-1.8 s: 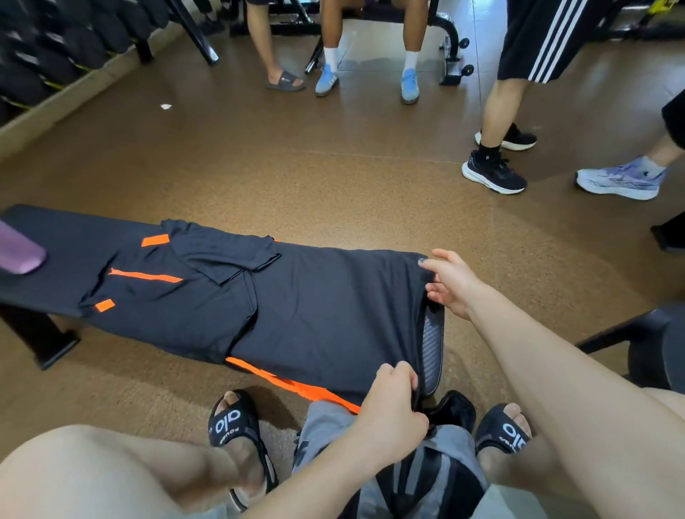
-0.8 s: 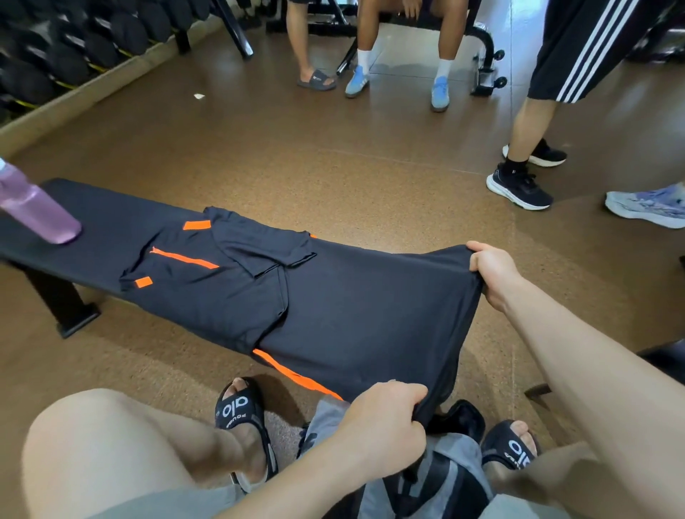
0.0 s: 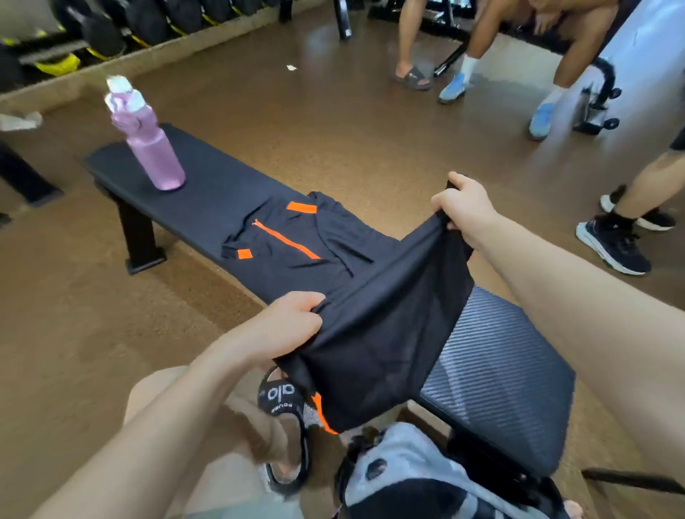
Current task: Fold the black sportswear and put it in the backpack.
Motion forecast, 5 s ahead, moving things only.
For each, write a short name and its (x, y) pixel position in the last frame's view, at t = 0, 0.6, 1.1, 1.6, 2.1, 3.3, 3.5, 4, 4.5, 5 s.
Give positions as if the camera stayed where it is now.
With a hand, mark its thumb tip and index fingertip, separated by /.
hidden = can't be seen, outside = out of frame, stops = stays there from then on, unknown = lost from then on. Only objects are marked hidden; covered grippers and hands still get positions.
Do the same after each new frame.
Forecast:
black sports shirt with orange trim: (359, 305) (296, 278) (308, 275) (316, 269) (315, 267) (467, 183) (467, 245) (430, 327) (426, 337) (426, 348)
left hand: (305, 326)/(317, 327) (193, 244)/(195, 259) (240, 240)/(222, 223) (276, 215)/(243, 201) (276, 213)/(276, 214) (365, 123)/(379, 111) (362, 221)/(368, 211) (332, 317)/(330, 314) (342, 312)/(320, 317) (342, 345)/(332, 332)
right hand: (432, 205)/(430, 183) (291, 171)/(306, 153) (318, 186)/(332, 171) (375, 272)/(407, 268) (381, 275)/(389, 272) (614, 192)/(603, 165) (594, 296)/(579, 272) (514, 402)/(521, 405) (510, 386)/(546, 379) (513, 373)/(541, 363)

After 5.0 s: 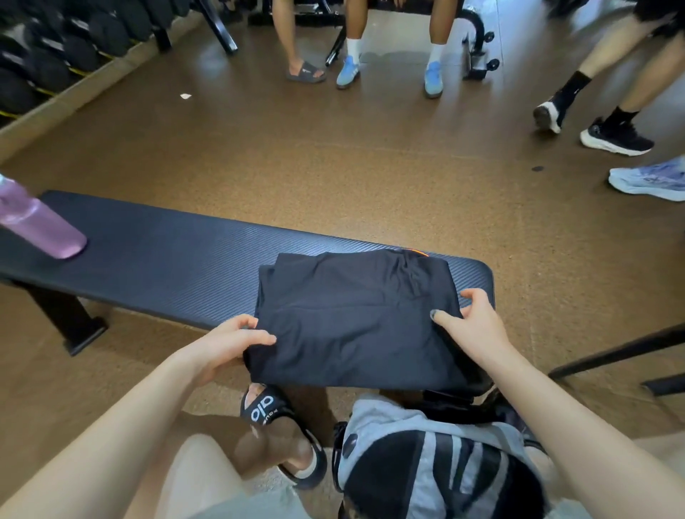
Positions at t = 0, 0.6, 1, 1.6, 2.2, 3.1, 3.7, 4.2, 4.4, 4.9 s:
black sports shirt with orange trim: (355, 319) (362, 322) (363, 318) (372, 297) (378, 296) (372, 294) stops
left hand: (275, 345)/(268, 337) (280, 329)/(271, 339) (281, 291)/(256, 280) (297, 244)/(299, 227) (308, 231)/(309, 229) (299, 257)/(286, 270) (294, 284)/(286, 286) (310, 265)/(290, 227) (315, 262)/(316, 224) (301, 248)/(301, 239)
right hand: (436, 313)/(459, 295) (432, 292)/(446, 289) (435, 283)/(436, 277) (459, 267)/(457, 257) (457, 261)/(452, 249) (449, 253)/(461, 249) (454, 255)/(457, 244) (434, 256)/(445, 229) (432, 255)/(426, 237) (446, 246)/(438, 246)

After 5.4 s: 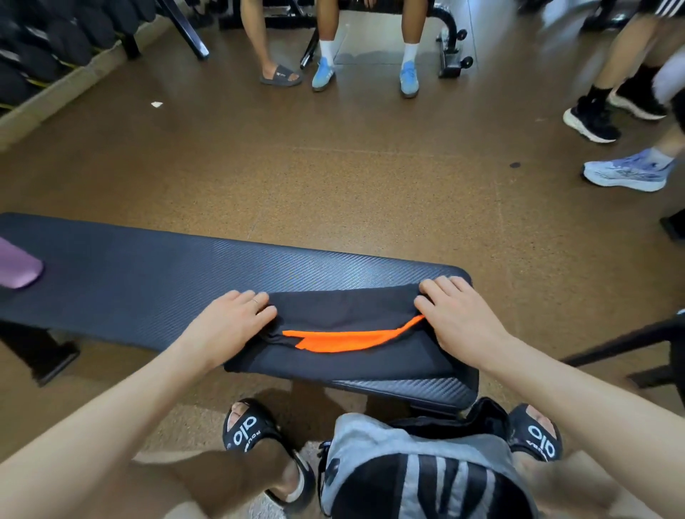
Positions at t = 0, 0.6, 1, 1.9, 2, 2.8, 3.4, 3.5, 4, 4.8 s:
black sports shirt with orange trim: (345, 334) (347, 333) (345, 331) (346, 337) (345, 337) (293, 319) (281, 322) (286, 323) (288, 319) (360, 335)
left hand: (248, 323)/(258, 319) (313, 304)/(320, 278) (287, 316)/(281, 296) (437, 415)/(426, 334) (418, 426)/(422, 344) (274, 340)/(292, 326) (228, 317)/(195, 314) (253, 304)/(213, 287) (272, 309)/(268, 310) (320, 339)/(334, 323)
right hand: (445, 320)/(433, 309) (402, 303)/(408, 298) (400, 303)/(408, 269) (423, 318)/(438, 315) (427, 329)/(443, 327) (283, 254)/(291, 255) (259, 258)/(278, 256) (262, 258)/(284, 248) (309, 307)/(350, 310) (395, 328)/(388, 315)

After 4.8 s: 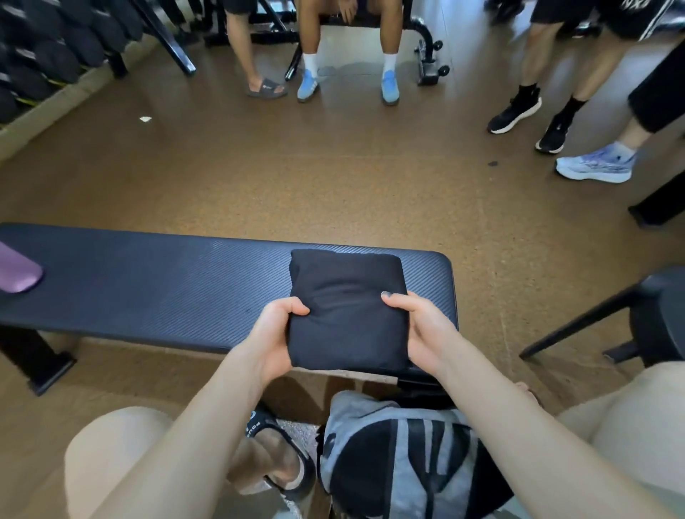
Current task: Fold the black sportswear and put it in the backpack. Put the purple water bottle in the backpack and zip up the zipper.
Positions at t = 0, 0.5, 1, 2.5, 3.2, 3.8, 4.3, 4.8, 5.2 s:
black sports shirt with orange trim: (348, 310) (387, 322) (418, 346) (387, 437) (374, 440) hidden hidden hidden hidden
purple water bottle: (15, 268) (15, 268) (15, 268) (15, 268) (15, 268) (15, 268) outside (6, 282) (219, 373)
gray and black backpack: (407, 455) (407, 455) (407, 455) (412, 514) (386, 492) (256, 415) stops
left hand: (312, 315)/(325, 303) (370, 329)/(389, 325) (412, 362)/(426, 354) (373, 423)/(378, 422) (347, 408)/(353, 387) (38, 291)/outside (19, 247)/outside (133, 303)/(97, 287) (267, 407)/(238, 371)
right hand: (379, 301)/(373, 291) (407, 309)/(392, 321) (419, 340)/(406, 334) (413, 462)/(400, 406) (404, 458)/(401, 446) (113, 291)/(114, 265) (60, 269)/(73, 237) (67, 298)/(97, 237) (215, 361)/(222, 288)

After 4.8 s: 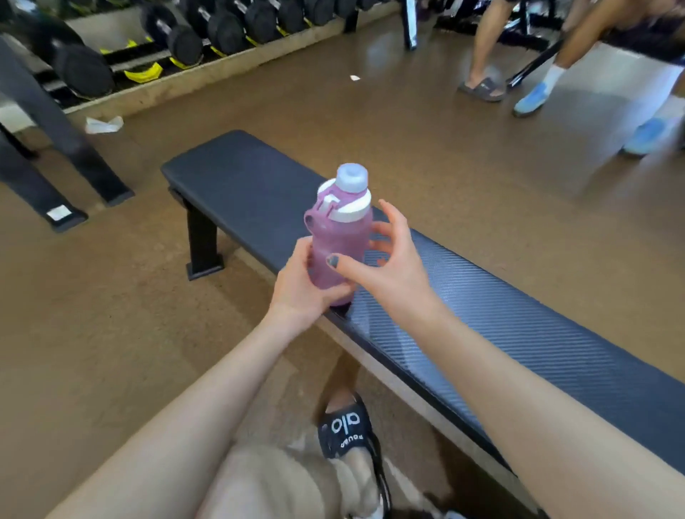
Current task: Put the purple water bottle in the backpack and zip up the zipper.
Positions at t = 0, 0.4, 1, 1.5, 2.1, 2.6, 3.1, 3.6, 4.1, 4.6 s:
purple water bottle: (339, 238) (511, 474) outside outside outside outside outside outside outside outside
gray and black backpack: (451, 514) (451, 514) outside outside outside outside outside outside outside outside
left hand: (358, 284)/(332, 247) (464, 509)/(425, 423) outside/(389, 514) outside outside outside outside outside outside outside
right hand: (330, 259)/(374, 202) (491, 458)/(555, 371) outside outside outside outside outside outside outside outside

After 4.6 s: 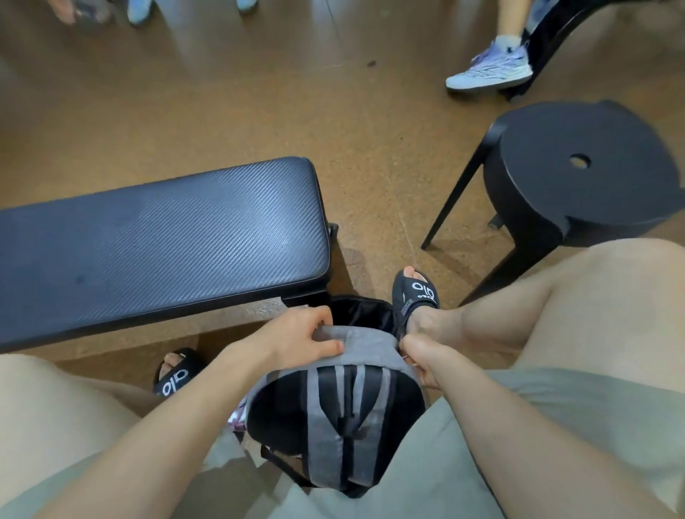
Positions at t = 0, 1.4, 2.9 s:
gray and black backpack: (337, 401) (330, 408) (308, 413)
left hand: (344, 344)/(329, 335) (390, 353)/(375, 357) (245, 369)/(241, 386)
right hand: (406, 349)/(398, 356) (395, 360)/(390, 360) (251, 344)/(259, 345)

